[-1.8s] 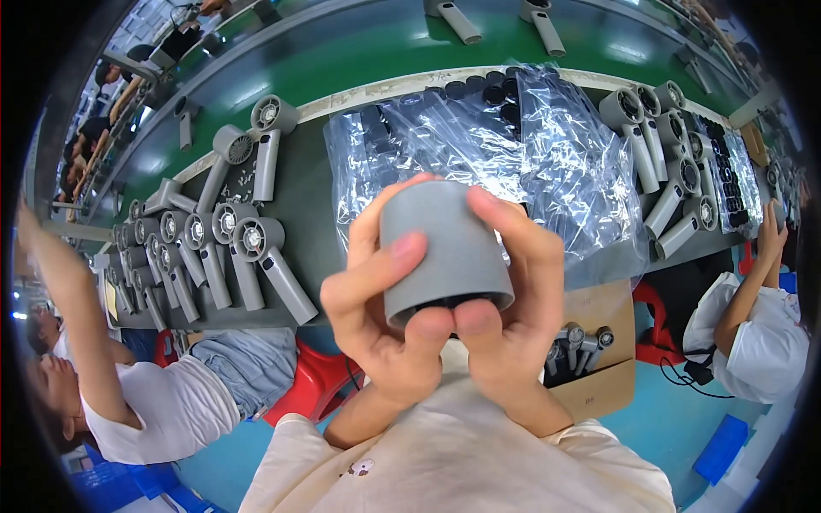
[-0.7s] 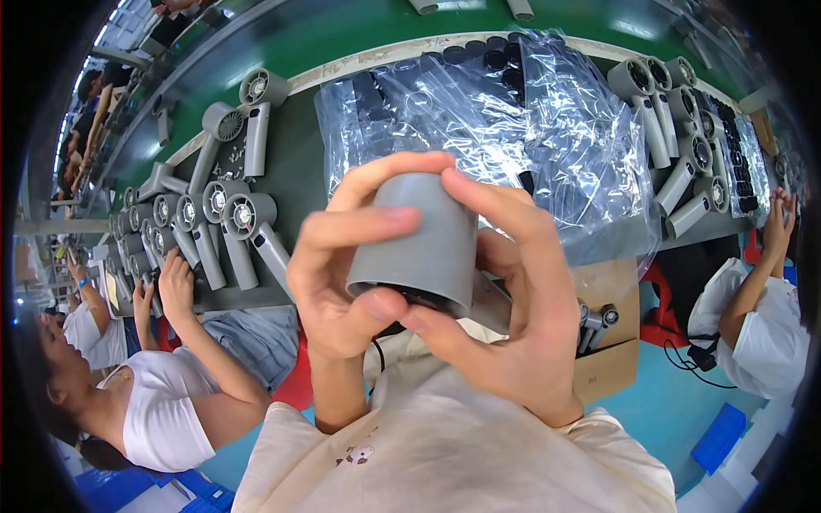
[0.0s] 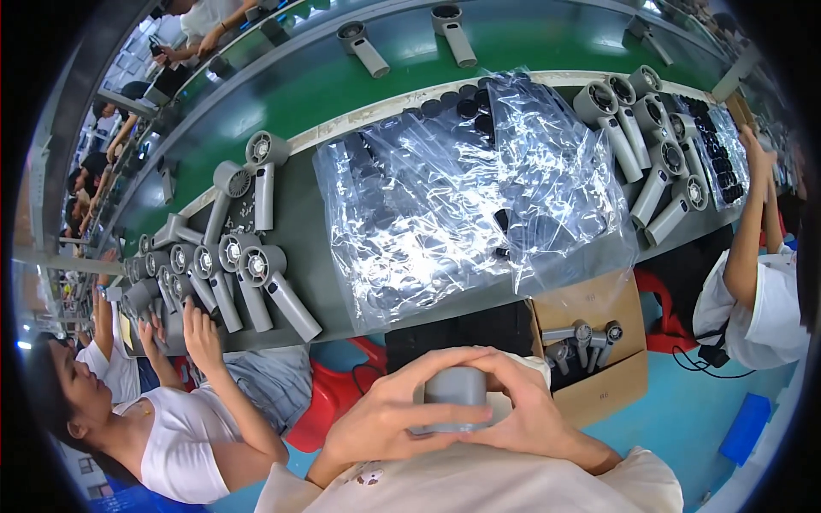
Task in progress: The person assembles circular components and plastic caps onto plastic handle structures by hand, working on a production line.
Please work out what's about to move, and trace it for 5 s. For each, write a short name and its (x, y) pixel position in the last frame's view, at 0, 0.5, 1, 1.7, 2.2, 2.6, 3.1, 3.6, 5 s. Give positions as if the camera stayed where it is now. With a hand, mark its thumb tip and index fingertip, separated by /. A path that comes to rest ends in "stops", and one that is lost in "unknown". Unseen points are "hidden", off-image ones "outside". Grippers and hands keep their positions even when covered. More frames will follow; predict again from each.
grey handheld fan housing: (454, 398) (495, 274) (338, 292) (397, 240) (369, 260) (360, 251) (364, 224) (369, 192) (315, 55)
grey handheld fan housing: (363, 47) (363, 47) (363, 47) (363, 47) (363, 47) (363, 47) (363, 47) (363, 47) (398, 356)
round black plastic cap: (457, 317) (505, 308) (489, 278) (466, 239) (426, 280) (378, 259) (348, 194) (346, 173) hidden
left hand: (459, 433)/(487, 414) (404, 446)/(420, 417) (437, 307)/(335, 237) (409, 398)/(402, 334) (420, 287)/(342, 202) (367, 277)/(323, 236) (299, 189)/(325, 156) (322, 132)/(317, 106) (402, 413)/(365, 339)
right hand: (456, 429)/(461, 362) (470, 336)/(525, 192) (458, 294)/(454, 196) (456, 228)/(482, 132) (461, 243)/(415, 162) (373, 275)/(375, 196) (394, 268)/(405, 229) (411, 226)/(422, 193) (260, 212)/(256, 212)

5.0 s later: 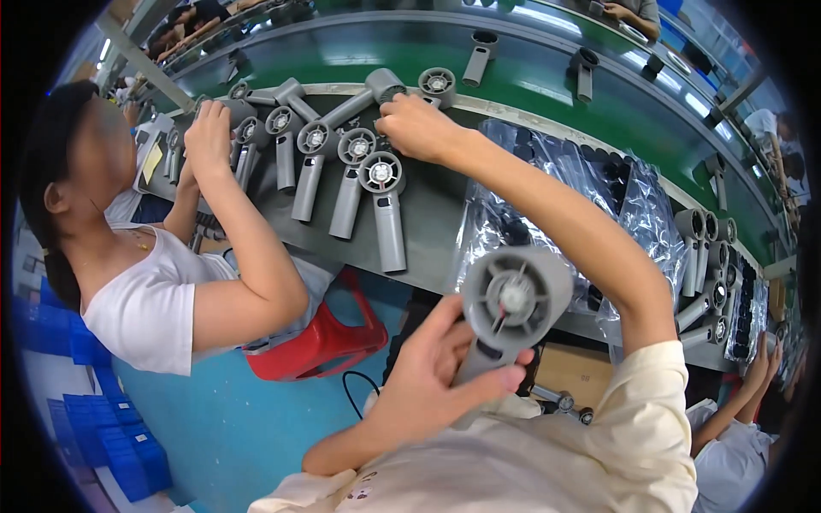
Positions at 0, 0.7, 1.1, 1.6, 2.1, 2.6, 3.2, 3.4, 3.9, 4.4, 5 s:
grey handheld fan housing: (505, 323) (396, 244) (483, 222) (560, 231) (587, 289) (561, 239) (547, 240) (539, 232) (470, 184) (427, 172) (408, 176)
clear plastic sheet: (539, 212) (539, 212) (539, 212) (539, 212) (539, 212) (539, 212) (539, 212) (539, 212) (522, 230) (514, 218) (553, 207)
left hand: (516, 370)/(502, 291) (385, 271)/(383, 232) (481, 252)/(457, 203) (561, 267)/(535, 202) (565, 323)/(572, 256) (559, 261)/(542, 212) (548, 259)/(529, 214) (535, 254)/(516, 205) (500, 217)/(443, 158) (444, 203)/(405, 150) (472, 218)/(392, 153)
right hand: (397, 133)/(391, 131) (375, 141)/(370, 132) (537, 130)/(541, 127) (586, 244)/(596, 227) (606, 309)/(630, 301) (608, 189)/(616, 177) (618, 190)/(626, 177) (620, 189)/(625, 176) (616, 191)/(625, 179) stops

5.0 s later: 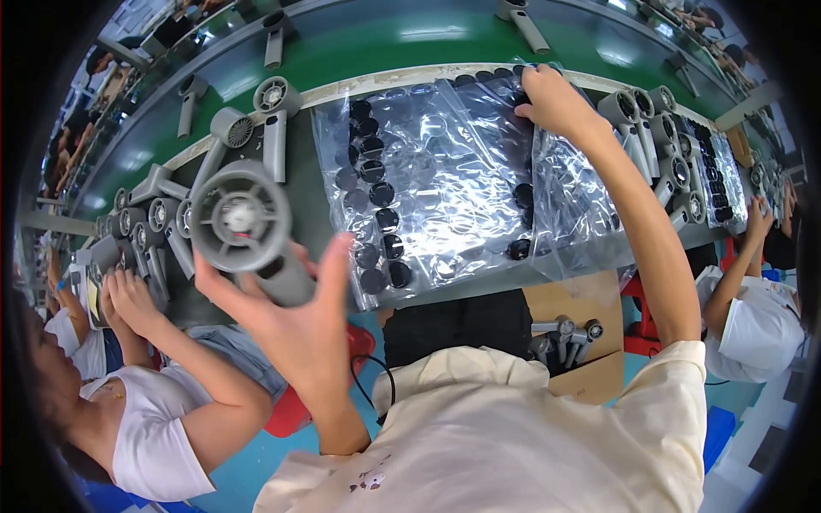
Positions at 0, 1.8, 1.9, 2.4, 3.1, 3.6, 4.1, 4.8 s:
grey handheld fan housing: (254, 237) (530, 283) (539, 292) (536, 275) (538, 310) (570, 334) (591, 351) (586, 342)
round black plastic cap: hidden (612, 286) (622, 294) (614, 275) hidden (639, 339) (642, 329) (632, 331)
left hand: (346, 237)/(234, 218) (533, 302)/(483, 227) (548, 321)/(513, 247) (547, 312)/(508, 242) (543, 331)/(519, 273) (597, 381)/(503, 236) (629, 402)/(510, 263) (619, 391)/(513, 268)
right hand: (521, 112)/(531, 93) (617, 307)/(620, 257) (618, 324)/(632, 259) (598, 305)/(647, 238) unknown

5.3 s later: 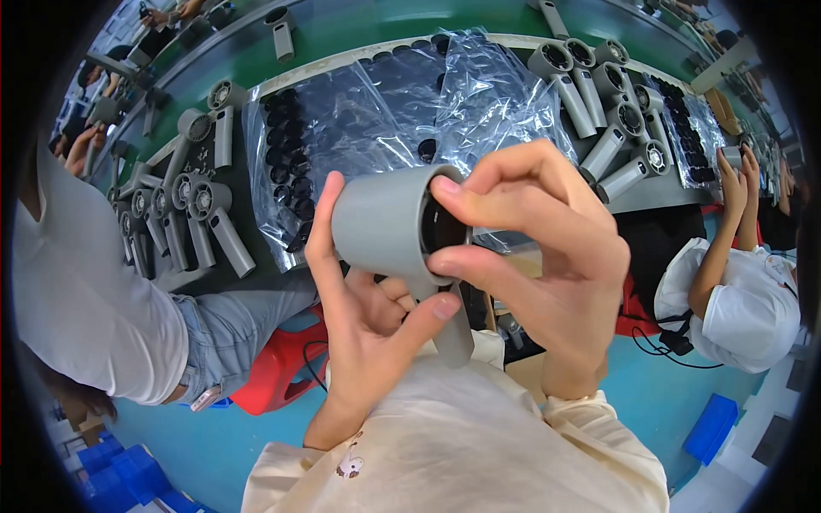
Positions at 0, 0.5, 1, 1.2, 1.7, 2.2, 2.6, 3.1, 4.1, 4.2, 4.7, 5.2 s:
grey handheld fan housing: (404, 244) (446, 266) (409, 261) (378, 263) (374, 255) (434, 244) (397, 241) (378, 198) (416, 245) (396, 209) (407, 226) (420, 337)
round black plastic cap: (444, 227) (487, 274) (411, 267) (382, 293) (375, 288) (453, 256) (451, 277) (426, 221) (399, 231) (396, 233) (387, 250) hidden
left hand: (458, 300)/(316, 182) (465, 303)/(376, 194) (408, 279)/(371, 222) (385, 291)/(342, 238) (372, 278)/(341, 213) (410, 313)/(370, 246) (413, 296)/(336, 174) (406, 216)/(371, 148) (395, 303)/(359, 195) (381, 245)/(357, 174) (375, 240)/(362, 154) (424, 378)/(445, 334)
right hand: (446, 273)/(450, 200) (473, 275)/(478, 189) (421, 273)/(426, 205) (401, 296)/(404, 224) (398, 287)/(396, 221) (438, 271)/(464, 180) (438, 308)/(466, 169) (434, 222)/(459, 154) (406, 288)/(415, 173) (403, 264)/(406, 154) (402, 272)/(431, 149) (412, 368)/(424, 289)

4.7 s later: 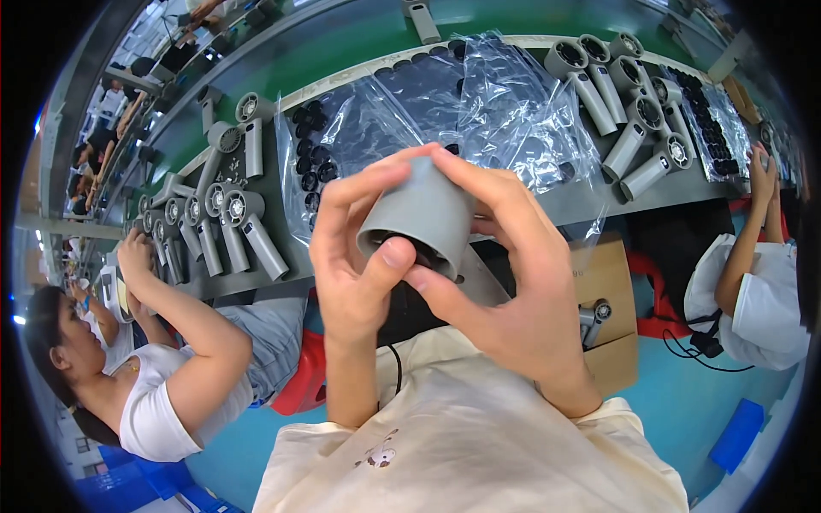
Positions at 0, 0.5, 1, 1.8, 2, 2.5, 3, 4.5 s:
grey handheld fan housing: (426, 231) (444, 328) (459, 332) (435, 10) outside outside outside outside
round black plastic cap: (408, 254) hidden hidden outside hidden hidden hidden hidden
left hand: (395, 245)/(382, 165) (449, 378)/(469, 335) (463, 375)/(472, 353) (337, 208)/(325, 170) (369, 250)/(378, 240) (267, 215)/(282, 238) (276, 116)/(263, 116) (259, 128)/(246, 137)
right hand: (424, 274)/(446, 158) (437, 368)/(449, 291) (452, 376)/(452, 315) (448, 36)/(483, 15) outside outside (570, 38)/(580, 40) (438, 65)/(436, 59)

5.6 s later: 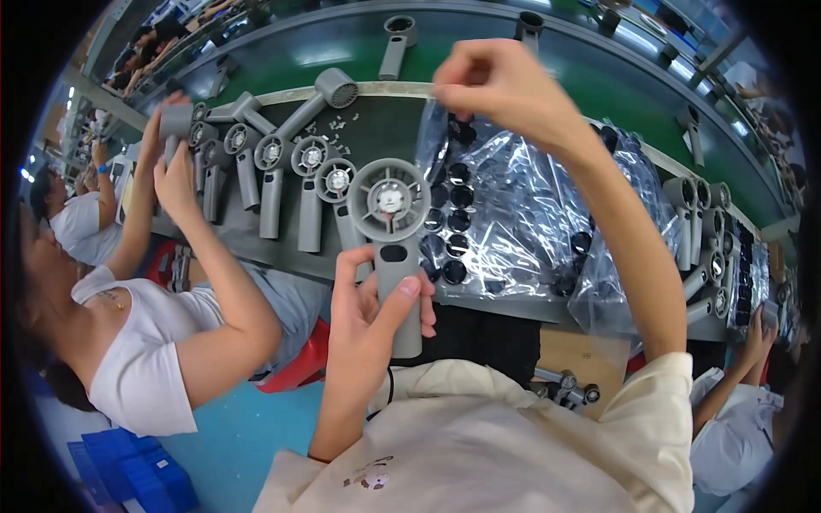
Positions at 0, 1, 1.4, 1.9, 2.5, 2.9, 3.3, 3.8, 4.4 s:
grey handheld fan housing: (393, 237) (561, 288) (560, 292) (541, 284) (527, 282) (480, 245) (443, 223) (480, 245) (573, 311)
round black plastic cap: hidden hidden hidden hidden hidden hidden hidden (565, 208) (635, 311)
left hand: (414, 279)/(389, 253) (549, 334)/(529, 291) (551, 342)/(526, 297) (536, 336)/(510, 293) (524, 328)/(499, 292) (482, 281)/(466, 260) (446, 252)/(434, 237) (449, 256)/(464, 251) (564, 355)/(525, 243)
right hand: (438, 95)/(448, 91) (634, 330)/(642, 319) (599, 301)/(603, 291) (580, 291)/(589, 282) (567, 286)/(585, 278) (518, 130)/(529, 128) (460, 138)/(476, 128) (565, 220)/(571, 173) (622, 350)/(657, 284)

